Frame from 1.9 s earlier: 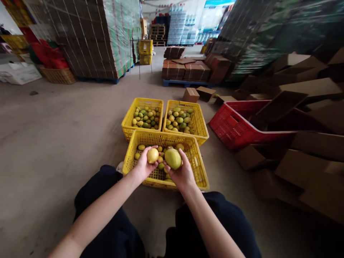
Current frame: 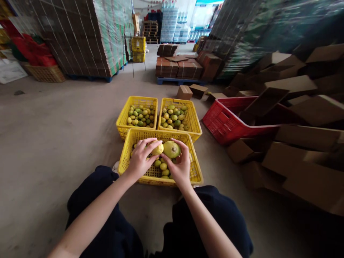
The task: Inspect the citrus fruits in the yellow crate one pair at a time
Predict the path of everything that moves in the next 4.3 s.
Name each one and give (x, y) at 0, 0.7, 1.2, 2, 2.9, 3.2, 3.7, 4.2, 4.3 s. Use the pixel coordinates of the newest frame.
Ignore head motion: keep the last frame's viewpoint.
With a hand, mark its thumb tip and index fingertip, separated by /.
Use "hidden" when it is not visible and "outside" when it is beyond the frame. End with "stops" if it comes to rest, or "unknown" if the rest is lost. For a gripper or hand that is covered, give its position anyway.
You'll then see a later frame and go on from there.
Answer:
left hand: (159, 154)/(161, 142) (160, 154)/(161, 140) (158, 147)/(155, 137) (156, 144)/(156, 140) (155, 145)/(155, 139) (154, 143)/(153, 138) (153, 143)/(155, 137) (154, 142)/(154, 141) (153, 141)/(152, 141)
right hand: (162, 155)/(174, 141) (162, 154)/(173, 142) (167, 154)/(176, 141) (169, 150)/(170, 141) (170, 148)/(172, 145) (171, 148)/(171, 143) (172, 148)/(171, 142) stops

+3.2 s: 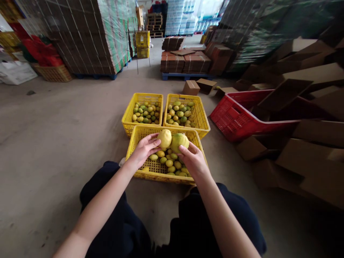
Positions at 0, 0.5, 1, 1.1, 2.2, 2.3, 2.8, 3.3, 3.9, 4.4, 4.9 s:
small yellow lemon: (165, 138) (164, 138) (162, 141) (162, 141) (163, 139) (163, 138) (160, 144) (160, 150) (159, 141) (163, 142) (152, 139)
large green lemon: (180, 143) (179, 143) (177, 143) (178, 142) (179, 141) (178, 140) (174, 146) (175, 150) (178, 145) (180, 143) (184, 148)
left hand: (161, 140)/(160, 135) (160, 139)/(162, 133) (161, 138)/(161, 137) (160, 137)/(159, 137) (157, 140)/(159, 136) (156, 139)/(159, 137) (162, 139)/(163, 141) (158, 136)/(165, 158) (165, 142)/(162, 140) (169, 153)/(163, 135) (149, 130)/(161, 132)
right hand: (179, 144)/(178, 139) (180, 144)/(178, 138) (180, 144)/(179, 139) (182, 143)/(181, 141) (185, 141)/(182, 140) (185, 141)/(183, 139) (179, 142)/(175, 142) (179, 139)/(168, 154) (176, 145)/(180, 139) (173, 151)/(185, 137) (190, 139)/(177, 139)

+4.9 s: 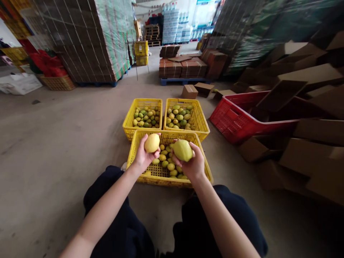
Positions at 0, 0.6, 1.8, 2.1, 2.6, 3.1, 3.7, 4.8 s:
small yellow lemon: (152, 143) (153, 147) (150, 114) (150, 107) hidden hidden hidden hidden
large green lemon: (183, 150) (175, 150) (213, 160) (207, 163) (184, 171) hidden hidden hidden
left hand: (148, 134)/(160, 135) (148, 140)/(152, 136) unknown
right hand: (188, 141)/(176, 141) (180, 143)/(176, 139) (216, 151)/(211, 145) (209, 152)/(203, 147) (182, 162)/(180, 163) unknown

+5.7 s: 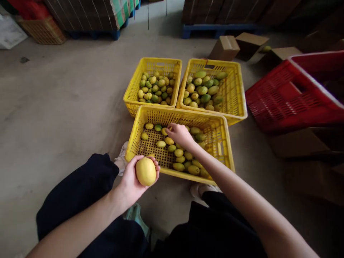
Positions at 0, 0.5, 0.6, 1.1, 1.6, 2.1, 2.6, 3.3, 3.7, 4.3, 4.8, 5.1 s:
smooth yellow lemon: (146, 172) (142, 167) (143, 167) (143, 156) (176, 146) (183, 163) (180, 159) (176, 155) (173, 155) (170, 154) (159, 144) (157, 145)
large blemished yellow lemon: (169, 141) (168, 140) (168, 140) (173, 138) (198, 160) (222, 165) (227, 171) (206, 160) (201, 163) (205, 167) (190, 162) (194, 162)
left hand: (144, 156)/(150, 157) (137, 155)/(143, 157) (139, 154)/(146, 158) (139, 147)/(147, 148) (170, 143)/(180, 139) (194, 183)/(187, 148) (194, 177)/(185, 140) (176, 139)/(183, 152) (178, 146)/(178, 142) (181, 152)/(172, 140) (152, 135)/(165, 135) (153, 132)/(161, 134)
right hand: (165, 130)/(166, 133) (168, 141)/(168, 138) (168, 142)/(167, 138) (170, 142)/(174, 135) (187, 174)/(193, 145) (200, 171)/(228, 147) (203, 171)/(244, 168) (212, 141)/(198, 153) (211, 150)/(201, 150) (215, 151)/(203, 151) (199, 142)/(191, 150) (199, 143)/(190, 148)

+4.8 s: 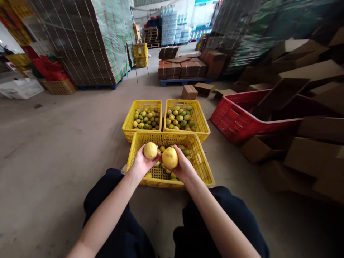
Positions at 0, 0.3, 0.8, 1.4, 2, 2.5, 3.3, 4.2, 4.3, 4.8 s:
large blemished yellow lemon: (170, 158) (173, 159) (172, 160) (172, 157) (172, 156) (168, 156) (168, 156) (175, 152) (176, 151) (173, 152)
left hand: (146, 145)/(153, 144) (146, 143)/(151, 144) (143, 148)/(146, 143) (139, 139)/(142, 141) (146, 141)/(148, 143) (146, 143)/(151, 144) (148, 143)/(151, 146) (157, 144)/(158, 146) (156, 146)/(157, 147) (153, 145)/(156, 147)
right hand: (172, 145)/(169, 150) (173, 147)/(169, 150) (174, 151)/(170, 152) (176, 149)/(174, 150) (175, 147)/(171, 149) (167, 147)/(164, 149) (171, 147)/(165, 149) (174, 148)/(178, 147) (175, 147)/(177, 146) (175, 143)/(170, 147)

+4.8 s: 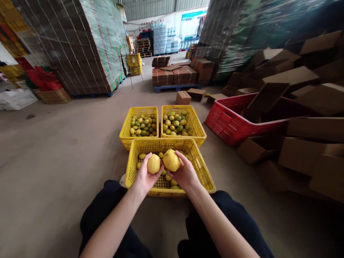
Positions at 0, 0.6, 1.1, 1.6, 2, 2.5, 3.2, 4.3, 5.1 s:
smooth yellow lemon: (154, 164) (154, 160) (155, 161) (152, 157) (155, 159) (155, 159) (155, 155) (150, 158) (148, 158)
left hand: (151, 154)/(155, 157) (149, 155)/(157, 154) (150, 155)/(156, 155) (160, 161)/(151, 145) (161, 163)/(156, 147) (162, 163)/(156, 147) (158, 158)/(152, 148) (146, 149)/(156, 155) (144, 149)/(153, 154)
right hand: (173, 152)/(169, 156) (173, 153)/(166, 157) (172, 155)/(169, 157) (168, 161)/(174, 148) (167, 161)/(172, 150) (168, 161)/(172, 150) (168, 158)/(176, 148) (179, 149)/(172, 153) (178, 149)/(171, 155)

